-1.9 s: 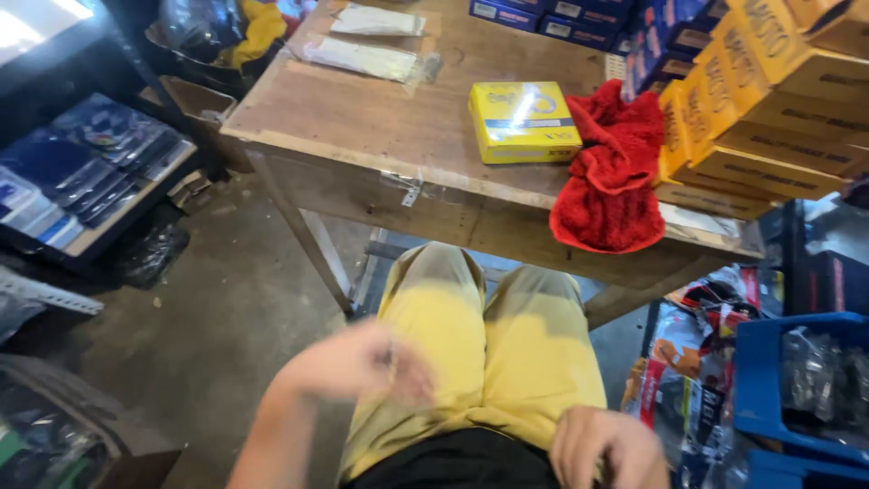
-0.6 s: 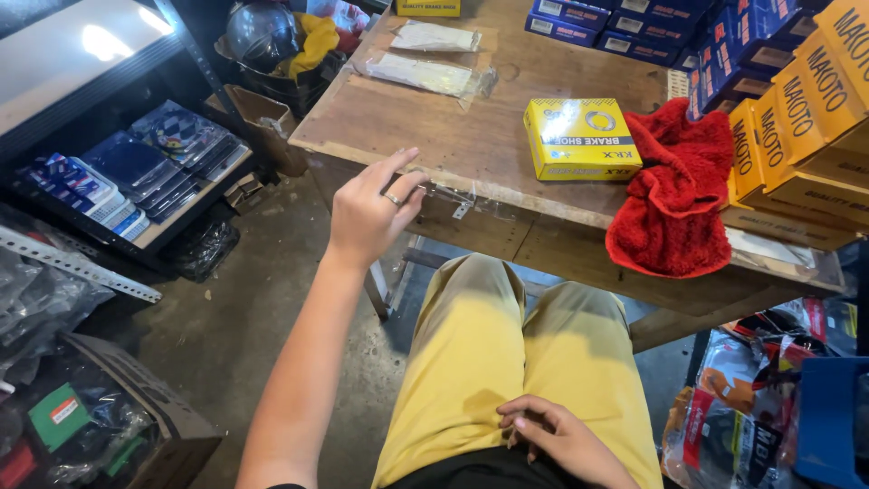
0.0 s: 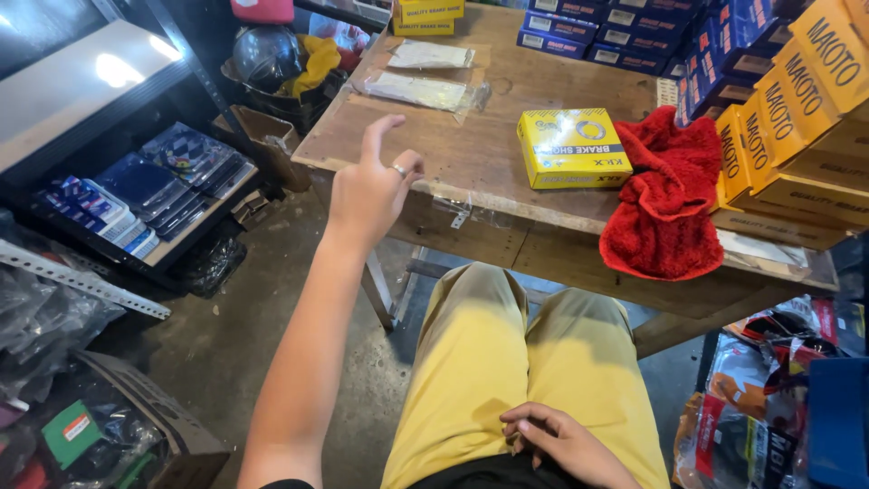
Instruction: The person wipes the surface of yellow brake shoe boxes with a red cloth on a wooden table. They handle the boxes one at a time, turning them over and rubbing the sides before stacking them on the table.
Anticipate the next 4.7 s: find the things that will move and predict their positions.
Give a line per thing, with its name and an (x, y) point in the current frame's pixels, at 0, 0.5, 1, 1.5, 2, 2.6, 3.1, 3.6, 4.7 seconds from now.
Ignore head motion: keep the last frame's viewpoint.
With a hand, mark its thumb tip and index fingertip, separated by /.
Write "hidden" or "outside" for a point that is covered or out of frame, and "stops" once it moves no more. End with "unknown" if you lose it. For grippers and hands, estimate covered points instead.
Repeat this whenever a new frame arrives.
strip of clear tape: (428, 185) (476, 256) (577, 402) hidden hidden hidden hidden hidden hidden
left hand: (414, 173)/(410, 172) (463, 249)/(446, 244) (569, 391)/(547, 368) (531, 277)/(539, 271) (578, 181)/(590, 141) (564, 189)/(581, 151) (563, 194)/(580, 152) (576, 204)/(583, 154) (572, 186)/(572, 123)
right hand: (519, 425)/(501, 423) (536, 389)/(511, 393) (587, 392)/(578, 406) (616, 350)/(609, 336) (612, 182)/(608, 168) (586, 174)/(582, 154) (594, 166)/(587, 149) (591, 168)/(587, 147) (592, 160)/(602, 124)

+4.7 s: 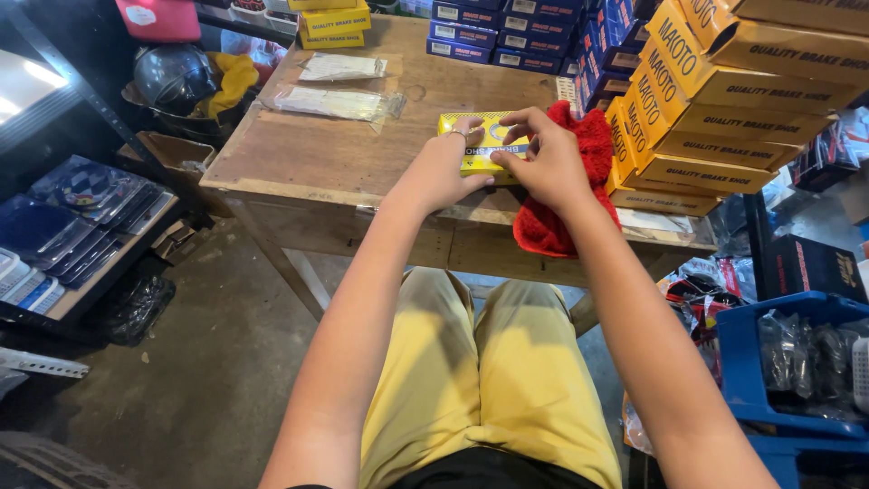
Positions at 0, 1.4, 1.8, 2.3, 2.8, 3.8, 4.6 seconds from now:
red cloth: (577, 182) (577, 182) (577, 182) (577, 182) (577, 182) (572, 164) (560, 162)
left hand: (487, 183)/(479, 124) (482, 177)/(496, 138) (487, 173)/(491, 131) (488, 169)/(499, 125) (484, 177)/(488, 164) (479, 186)/(499, 165) (470, 190)/(483, 158)
right hand: (501, 157)/(504, 123) (499, 155)/(505, 130) (495, 153)/(504, 130) (494, 153)/(503, 130) (504, 151)/(506, 131) (524, 177)/(543, 155) (555, 129)/(564, 106)

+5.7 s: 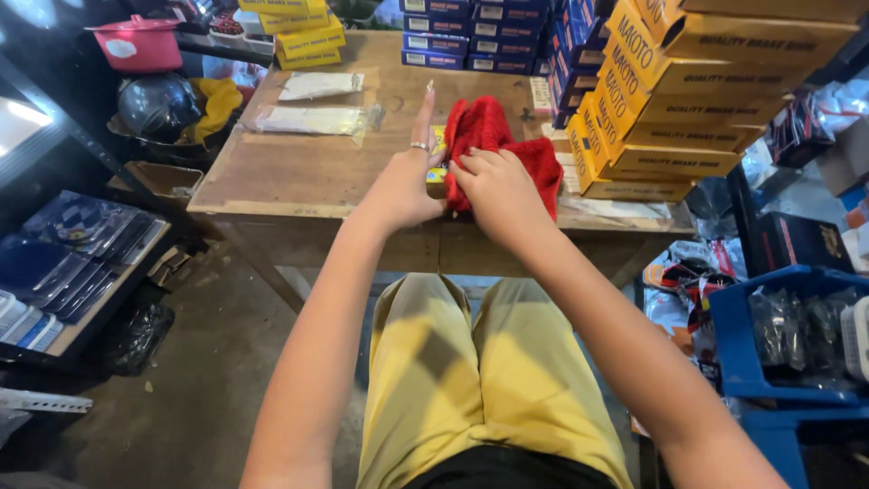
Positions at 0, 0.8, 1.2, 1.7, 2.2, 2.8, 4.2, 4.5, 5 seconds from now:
yellow brake shoe box: (445, 160) (457, 169) (452, 171) (451, 168) (447, 163) (450, 167) (448, 177) (443, 169) (422, 183)
red cloth: (500, 153) (515, 179) (515, 171) (511, 168) (513, 157) (524, 167) (510, 156) (498, 156) (461, 145)
left hand: (449, 203)/(437, 119) (450, 217)/(437, 116) (455, 199)/(446, 136) (447, 194)/(433, 111) (449, 188)/(430, 109) (437, 208)/(450, 180) (447, 187)/(418, 140) (443, 194)/(408, 150) (434, 199)/(422, 162)
right hand: (471, 193)/(453, 170) (510, 206)/(476, 162) (469, 165)/(475, 156) (462, 173)/(481, 142) (475, 153)/(480, 142) (504, 167)/(513, 149) (500, 133)/(504, 127) (450, 172)/(469, 139) (436, 190)/(413, 157)

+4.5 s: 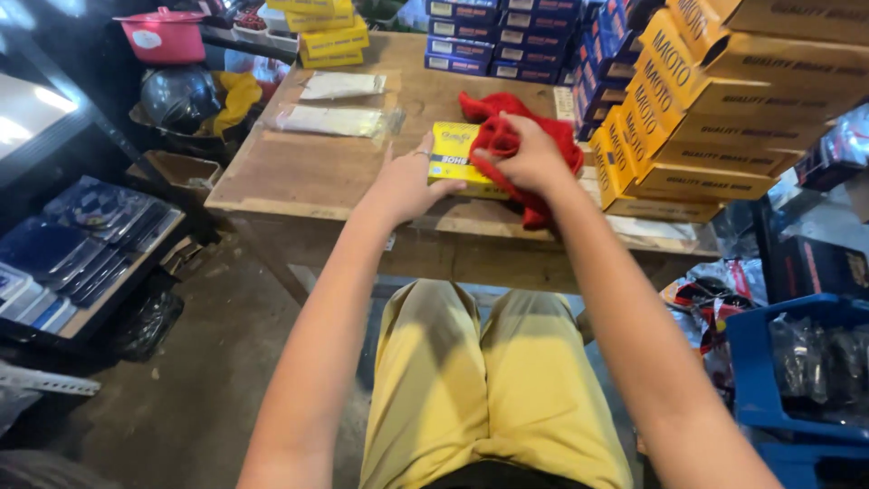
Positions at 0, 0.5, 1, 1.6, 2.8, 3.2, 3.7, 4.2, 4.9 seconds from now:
yellow brake shoe box: (466, 158) (443, 171) (452, 162) (485, 166) (483, 165) (461, 169) (443, 146) (450, 143) (467, 161)
red cloth: (523, 147) (481, 132) (492, 129) (529, 146) (561, 142) (523, 123) (492, 129) (482, 133) (497, 135)
left hand: (465, 184)/(430, 136) (455, 188)/(444, 150) (457, 186)/(446, 136) (491, 197)/(464, 121) (491, 132)/(491, 157) (464, 123)/(476, 138) (434, 99)/(447, 110) (441, 113)/(458, 117) (471, 105)/(466, 120)
right hand: (472, 161)/(493, 127) (457, 179)/(435, 144) (470, 181)/(456, 140) (525, 166)/(528, 133) (503, 141)/(505, 121) (483, 150)/(485, 115) (475, 139)/(466, 141) (466, 174)/(470, 125) (497, 142)/(504, 127)

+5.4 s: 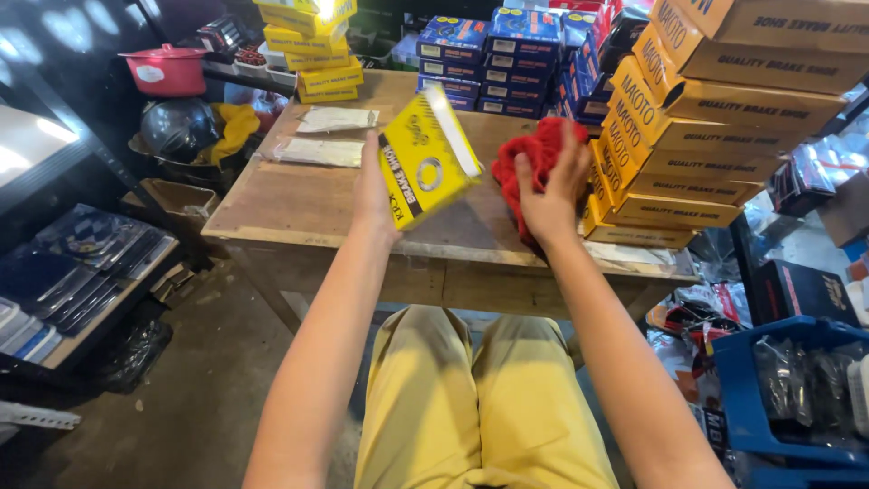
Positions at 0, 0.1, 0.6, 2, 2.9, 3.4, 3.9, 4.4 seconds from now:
yellow brake shoe box: (425, 158) (444, 166) (454, 189) (455, 192) (459, 201) (477, 182) (463, 185) (459, 187)
red cloth: (535, 174) (524, 182) (487, 237) stops
left hand: (382, 133)/(408, 152) (395, 131)/(419, 154) (428, 142)/(433, 172) (429, 148)/(436, 176) (456, 149)/(435, 157) (501, 220)/(461, 165) (475, 219)/(468, 174) (479, 229)/(463, 180)
right hand: (523, 156)/(563, 126) (517, 155)/(522, 139) (492, 186)/(489, 154) (510, 179)/(481, 143) (492, 197)/(493, 145) (521, 165)/(503, 150) (505, 173)/(497, 162) (494, 188)/(488, 161)

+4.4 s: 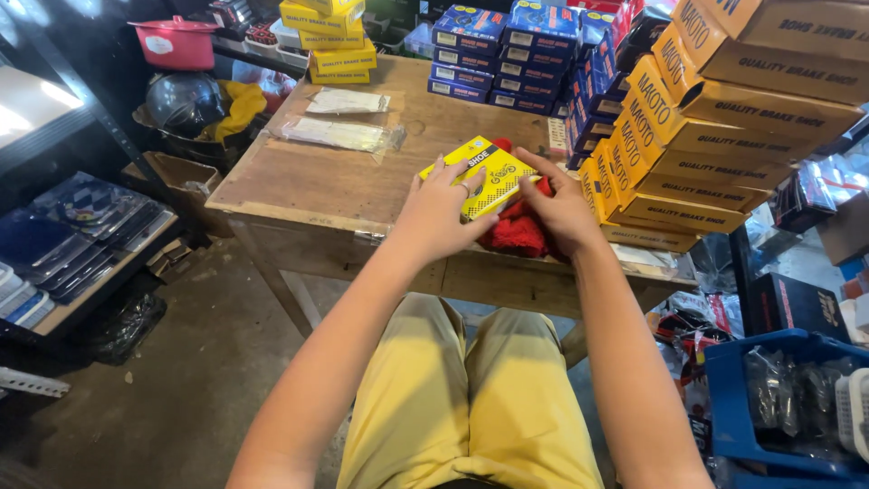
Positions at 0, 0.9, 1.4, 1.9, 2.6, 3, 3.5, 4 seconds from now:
left hand: (498, 220)/(485, 171) (333, 291)/(346, 272) (364, 272)/(354, 248) (374, 245)/(365, 232) (376, 241)/(366, 231) (376, 230)/(368, 221) (374, 232)/(364, 228) (375, 234)/(366, 229)
right hand: (516, 180)/(511, 153) (506, 207)/(512, 178) (507, 205)/(512, 177) (506, 201)/(517, 161) (401, 272)/(395, 249) (394, 278)/(392, 242) (398, 279)/(394, 249) (390, 254)/(389, 248)

